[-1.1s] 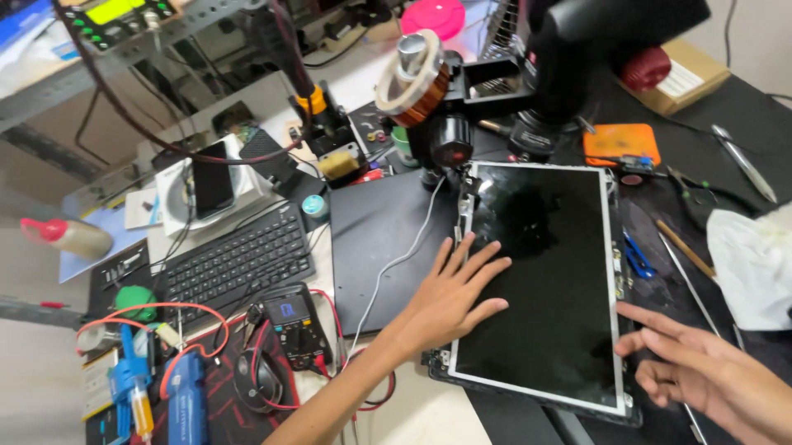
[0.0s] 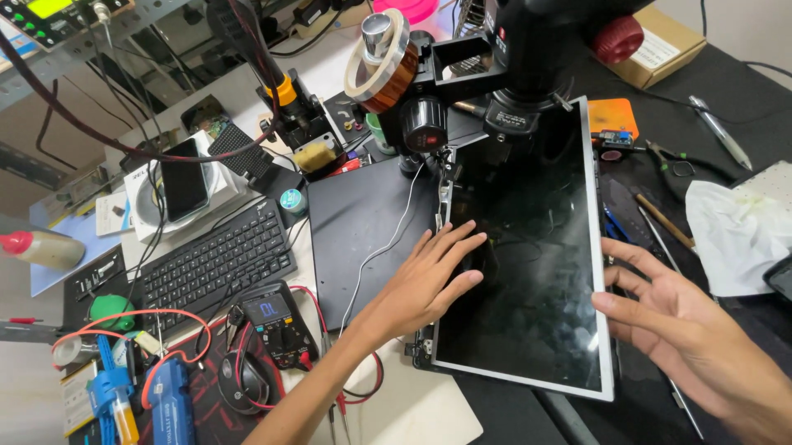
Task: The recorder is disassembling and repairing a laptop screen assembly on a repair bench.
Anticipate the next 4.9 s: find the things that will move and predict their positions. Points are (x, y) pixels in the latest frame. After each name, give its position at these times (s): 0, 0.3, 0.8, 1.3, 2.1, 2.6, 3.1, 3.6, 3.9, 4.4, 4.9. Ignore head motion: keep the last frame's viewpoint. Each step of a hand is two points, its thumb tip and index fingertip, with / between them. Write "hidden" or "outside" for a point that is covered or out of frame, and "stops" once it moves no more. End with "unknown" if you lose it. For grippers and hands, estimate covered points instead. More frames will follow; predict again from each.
laptop LCD panel: (520, 253) (512, 253) (512, 259) (510, 263) (504, 256) (499, 252) (497, 262) (505, 267) (520, 281) (492, 277) (450, 265)
black stereo microscope: (522, 59) (522, 59) (522, 59) (535, 65) (513, 26) (504, 42) (513, 92) stops
black laptop lid cover with foil strips: (514, 272) (514, 272) (514, 272) (514, 272) (514, 272) (514, 272) (514, 272) (535, 280) (538, 303) (543, 324) (550, 330)
left hand: (475, 276)/(484, 234) (572, 273)/(568, 231) (614, 279)/(605, 260) (627, 294)/(610, 259) (624, 289)/(607, 257) (615, 283)/(601, 255) (592, 272)/(577, 250) (598, 277)/(577, 254) (588, 305)/(562, 281) (501, 315)/(508, 272) (426, 279)/(452, 236)
right hand: (604, 301)/(591, 255) (603, 278)/(563, 255) (605, 308)/(587, 303) (615, 86)/(647, 1) (603, 10)/outside (596, 3)/outside (578, 195)/(572, 187) (590, 295)/(604, 262) (595, 334)/(591, 311) (629, 371)/(625, 355) (597, 342)/(597, 328)

